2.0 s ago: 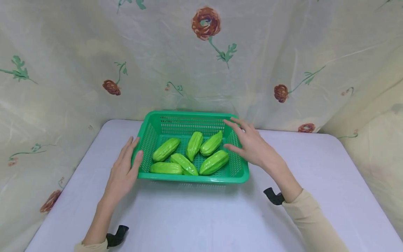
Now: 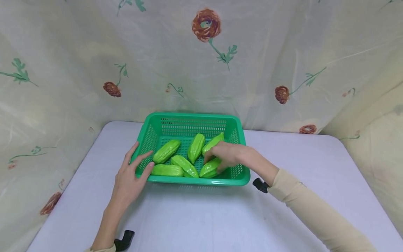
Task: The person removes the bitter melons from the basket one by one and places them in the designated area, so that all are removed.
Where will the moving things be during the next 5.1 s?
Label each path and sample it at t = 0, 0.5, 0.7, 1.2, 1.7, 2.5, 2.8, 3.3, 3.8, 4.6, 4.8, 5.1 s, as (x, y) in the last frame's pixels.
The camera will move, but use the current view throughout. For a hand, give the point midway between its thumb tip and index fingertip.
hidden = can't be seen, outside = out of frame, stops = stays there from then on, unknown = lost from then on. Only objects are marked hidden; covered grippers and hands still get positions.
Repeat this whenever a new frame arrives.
green bitter melon: (212, 167) (211, 160) (214, 156) (219, 147) (233, 134) (250, 129) (252, 131) (250, 138) (250, 141) stops
right hand: (215, 167) (211, 157) (213, 151) (220, 140) (235, 127) (253, 123) (254, 126) (253, 131) (253, 134) stops

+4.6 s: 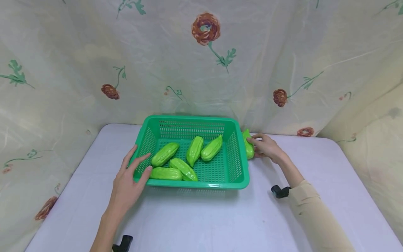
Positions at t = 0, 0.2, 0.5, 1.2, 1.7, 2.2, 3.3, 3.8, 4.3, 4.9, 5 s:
right hand: (251, 137) (252, 137) (253, 137) (255, 127) (242, 121) (227, 123) (212, 123) (204, 119) (197, 131) (198, 135) (199, 136)

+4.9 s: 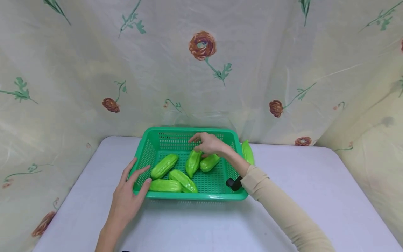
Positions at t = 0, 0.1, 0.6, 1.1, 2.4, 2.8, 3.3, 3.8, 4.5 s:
green bitter melon: (193, 162) (193, 162) (193, 162) (193, 162) (193, 167) (191, 161) (199, 148) (213, 141) (234, 134)
right hand: (197, 144) (197, 146) (198, 155) (196, 156) (192, 161) (192, 154) (203, 139) (217, 132) (240, 126)

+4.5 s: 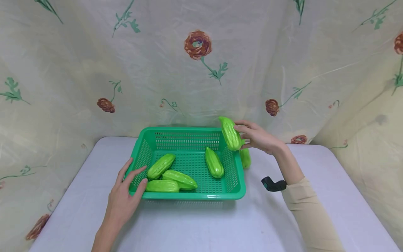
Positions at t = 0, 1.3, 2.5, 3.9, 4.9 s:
green bitter melon: (230, 134) (259, 146) (256, 155) stops
right hand: (236, 125) (261, 138) (260, 145) (258, 131) (226, 126)

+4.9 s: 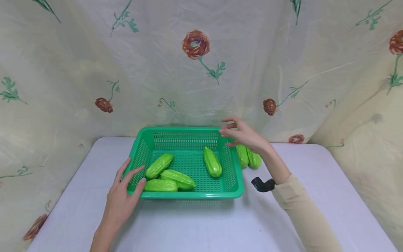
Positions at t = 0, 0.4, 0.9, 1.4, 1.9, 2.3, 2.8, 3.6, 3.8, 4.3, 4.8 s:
green bitter melon: (212, 162) (212, 162) (212, 162) (212, 162) (209, 163) (209, 164) (208, 164) (206, 152) (213, 150) (230, 147) (246, 148)
right hand: (224, 125) (212, 121) (199, 131) (199, 139) (200, 147) (201, 152) (202, 153) (203, 139) (210, 135) (229, 132) (246, 133)

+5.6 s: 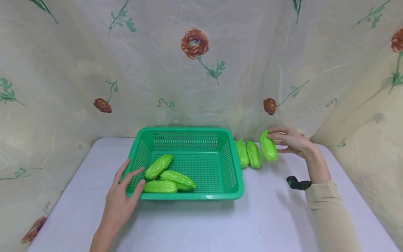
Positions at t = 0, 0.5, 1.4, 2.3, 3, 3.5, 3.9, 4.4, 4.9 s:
green bitter melon: (268, 146) (269, 150) (268, 154) stops
right hand: (267, 133) (267, 138) (267, 142) (267, 143) (267, 133) (248, 125) (228, 125) (199, 125) (181, 135)

